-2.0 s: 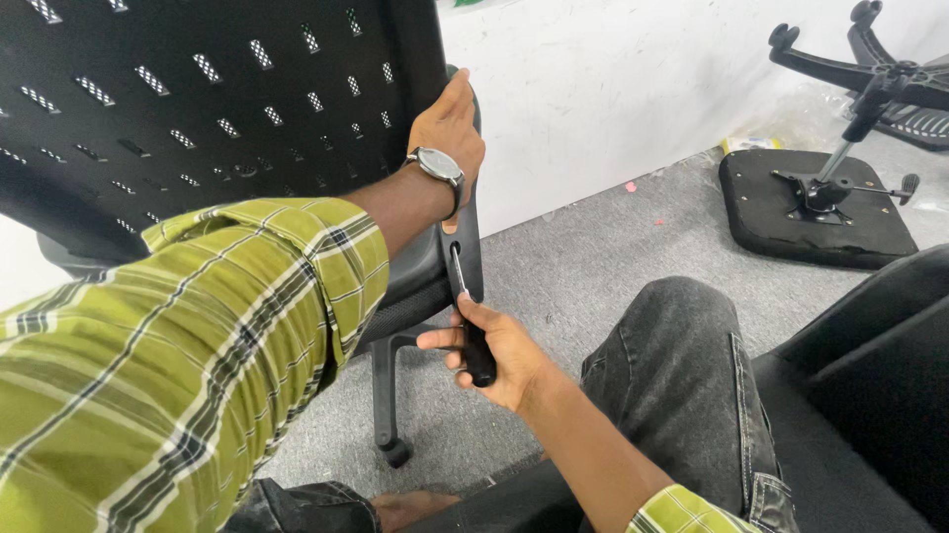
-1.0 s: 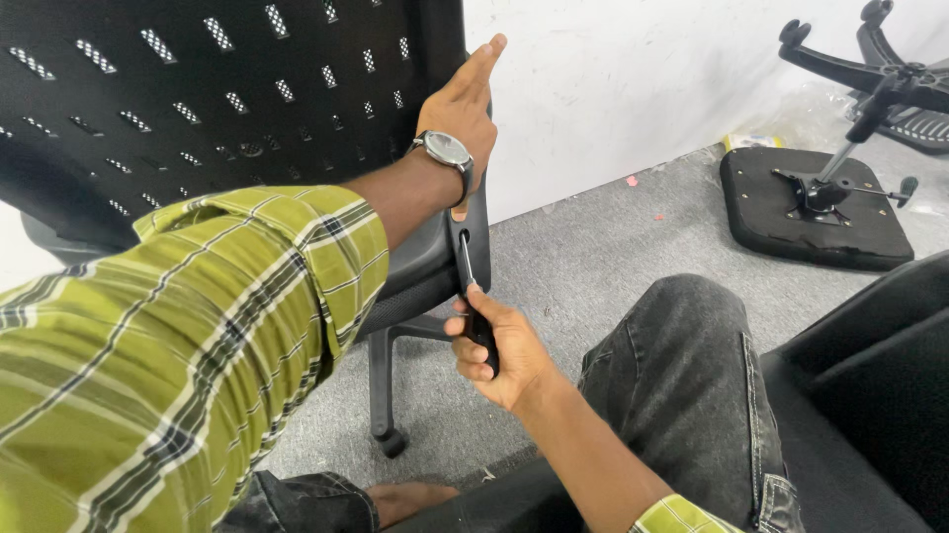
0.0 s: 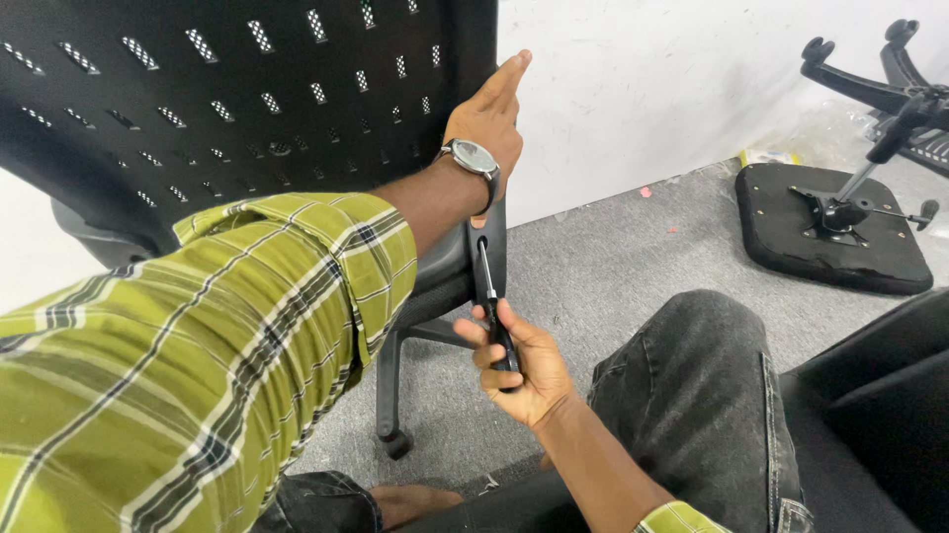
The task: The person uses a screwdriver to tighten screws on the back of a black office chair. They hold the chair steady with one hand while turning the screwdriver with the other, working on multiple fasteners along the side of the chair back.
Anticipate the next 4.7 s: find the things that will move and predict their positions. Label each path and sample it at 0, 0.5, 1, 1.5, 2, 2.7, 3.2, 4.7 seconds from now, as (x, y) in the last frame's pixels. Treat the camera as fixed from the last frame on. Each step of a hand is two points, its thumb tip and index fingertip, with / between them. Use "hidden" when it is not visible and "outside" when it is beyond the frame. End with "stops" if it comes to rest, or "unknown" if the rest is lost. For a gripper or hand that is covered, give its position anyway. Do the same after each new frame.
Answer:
black-handled screwdriver: (495, 318) (495, 304) (504, 307) (491, 316) (511, 315) (508, 322) (515, 321) (498, 326)
left hand: (477, 161)/(477, 132) (487, 176)/(490, 131) (482, 180)/(481, 137) (484, 188)/(487, 136) (489, 176)/(486, 141) (493, 162)/(493, 131) (463, 229)/(482, 140) (481, 174)/(481, 142)
right hand: (506, 299)/(482, 311) (482, 312)/(496, 328) (518, 298)/(487, 311) (486, 284)/(468, 316) (522, 291)/(500, 326) (507, 301)/(491, 331) (510, 296)/(497, 327) (479, 323)/(488, 332)

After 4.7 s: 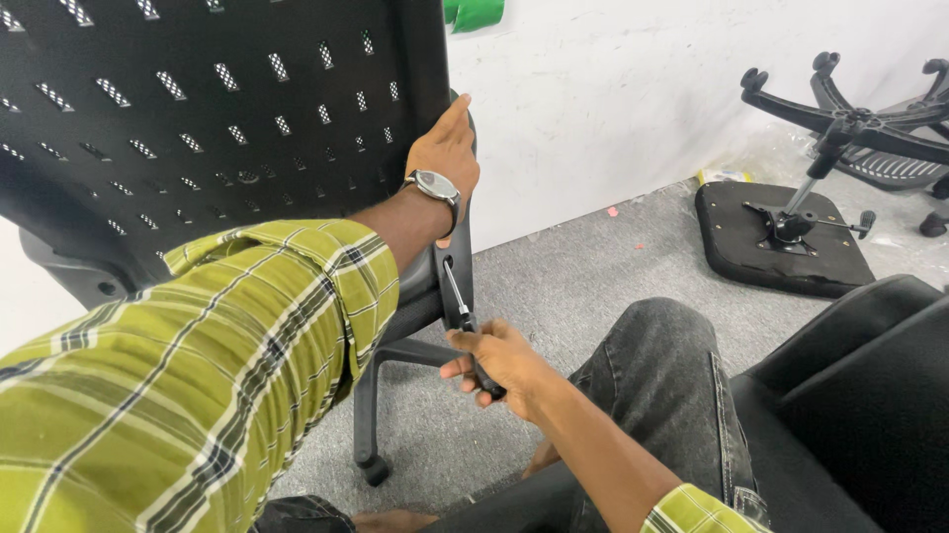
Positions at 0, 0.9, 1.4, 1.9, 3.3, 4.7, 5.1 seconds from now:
black-handled screwdriver: (470, 330) (467, 329) (459, 332) (452, 332) (440, 326) (474, 326) (474, 318)
left hand: (449, 189)/(449, 160) (445, 206)/(449, 156) (448, 187)/(450, 155) (448, 181)/(449, 158) (424, 232)/(442, 162) stops
right hand: (452, 327)/(461, 336) (458, 326)/(461, 351) (471, 361)/(450, 364) (450, 362)/(447, 367) (444, 346)/(435, 334) (467, 313)/(472, 344) (472, 287)/(458, 322)

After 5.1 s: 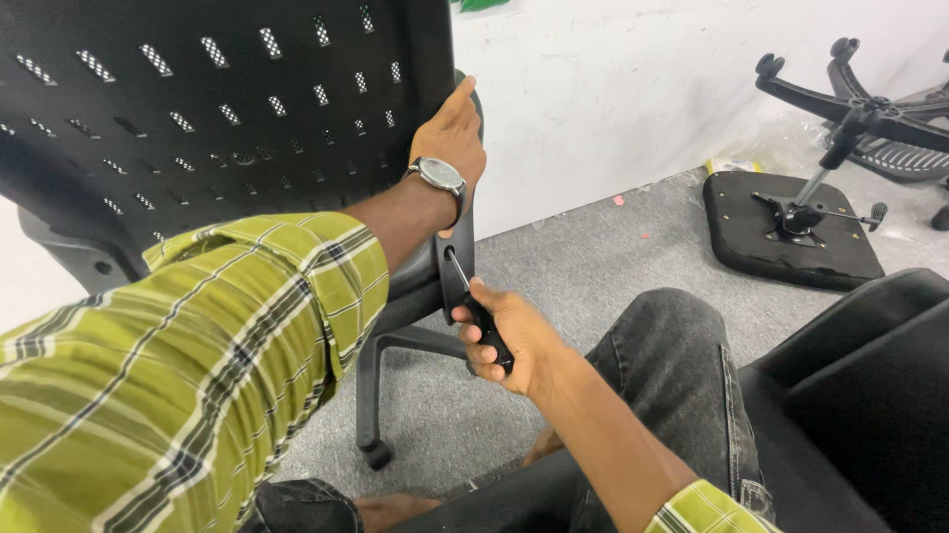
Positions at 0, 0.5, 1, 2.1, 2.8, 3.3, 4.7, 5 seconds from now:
black-handled screwdriver: (477, 311) (470, 315) (458, 311) (468, 318) (480, 305) (476, 308) (462, 321) (465, 309)
left hand: (434, 221)/(450, 148) (435, 218)/(450, 149) (437, 219)/(448, 144) (439, 215)/(455, 145) (438, 222)/(448, 152) (450, 196)/(451, 149) (437, 219)/(445, 150) (450, 197)/(454, 146)
right hand: (476, 279)/(461, 314) (473, 295)/(463, 337) (466, 268)/(443, 301) (478, 301)/(460, 317) (467, 308)/(489, 326) (483, 273)/(466, 291) (461, 293)/(454, 320) (451, 314)/(479, 321)

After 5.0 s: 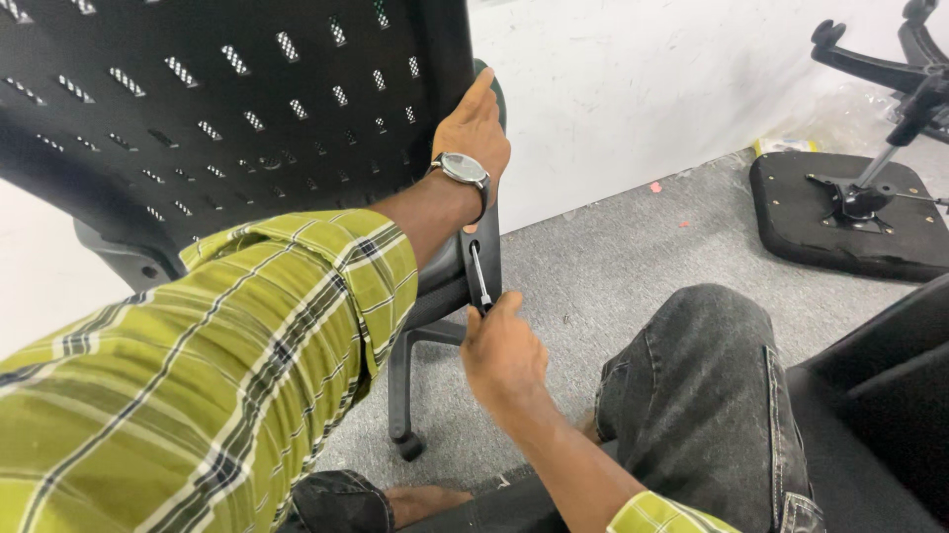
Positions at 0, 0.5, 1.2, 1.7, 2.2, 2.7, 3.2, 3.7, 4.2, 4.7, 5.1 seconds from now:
black-handled screwdriver: (486, 306) (498, 322) (501, 315) (505, 317) (493, 320) (496, 319) (499, 318) (501, 319) (499, 321) (495, 312) (518, 306)
left hand: (469, 190)/(473, 137) (482, 158)/(475, 139) (457, 243)/(468, 150) (477, 159)/(466, 136) (475, 172)/(465, 143) (473, 172)/(465, 145) (473, 182)/(464, 141) (473, 173)/(464, 142) (471, 189)/(464, 143) (478, 190)/(469, 143) (480, 170)/(469, 145)
right hand: (471, 312)/(501, 319) (486, 327)/(490, 326) (494, 319)/(497, 345) (495, 319)/(500, 359) (495, 333)/(496, 349) (491, 333)/(489, 347) (494, 330)/(495, 352) (499, 328)/(496, 347) (494, 330)/(496, 354) (492, 321)/(508, 345) (512, 317)/(525, 340)

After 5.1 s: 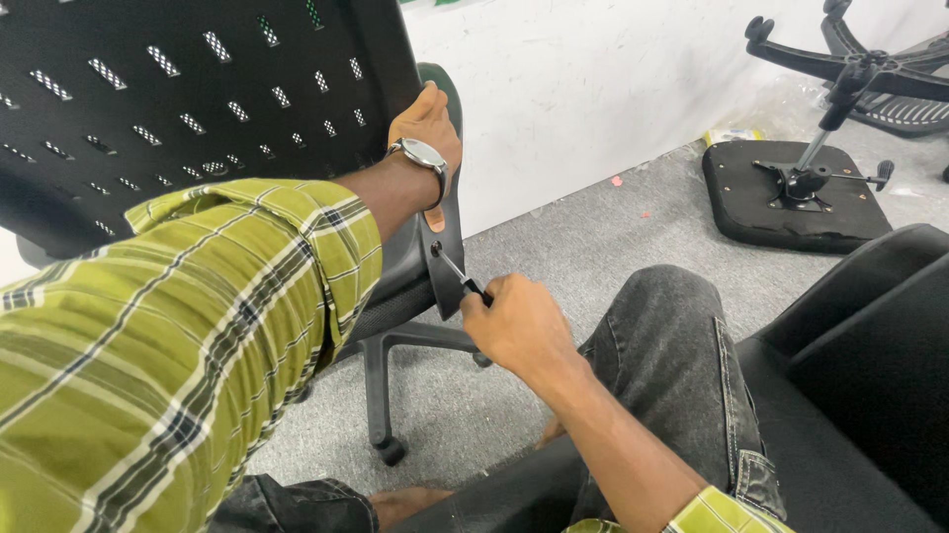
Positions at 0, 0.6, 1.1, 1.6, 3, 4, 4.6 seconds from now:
black-handled screwdriver: (477, 292) (475, 297) (476, 297) (467, 295) (454, 311) (457, 313) (466, 314)
left hand: (438, 167)/(426, 143) (428, 207)/(423, 144) (425, 215)/(422, 142) (436, 169)/(426, 140) (427, 244)/(417, 138) (428, 228)/(417, 145) (432, 189)/(425, 144)
right hand: (472, 301)/(487, 324) (472, 304)/(490, 328) (470, 307)/(490, 327) (470, 301)/(477, 328) (460, 291)/(453, 316) (448, 299)/(447, 315) (457, 282)/(455, 308)

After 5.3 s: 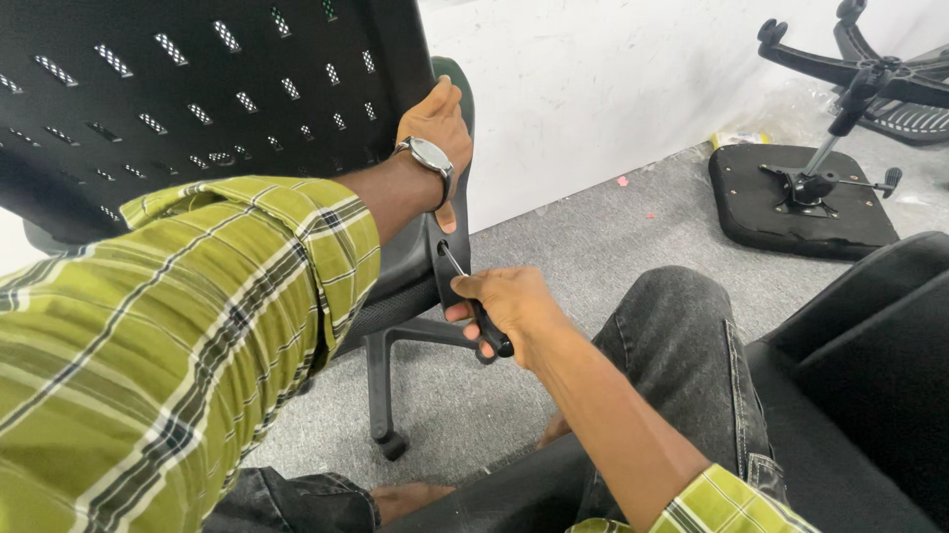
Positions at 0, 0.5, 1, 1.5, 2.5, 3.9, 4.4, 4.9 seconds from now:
black-handled screwdriver: (477, 305) (463, 312) (466, 288) (476, 304) (475, 321) (471, 326) (473, 310) (476, 306)
left hand: (434, 236)/(430, 141) (446, 193)/(440, 134) (437, 233)/(434, 140) (439, 203)/(433, 144) (433, 233)/(431, 144) (432, 234)/(434, 134) (438, 173)/(436, 131) (432, 182)/(438, 131)
right hand: (458, 283)/(459, 297) (457, 291)/(450, 307) (470, 295)/(472, 335) (458, 315)/(485, 323) (476, 344)/(471, 360) (466, 352)/(472, 359) (462, 341)/(478, 341) (471, 350)/(492, 348)

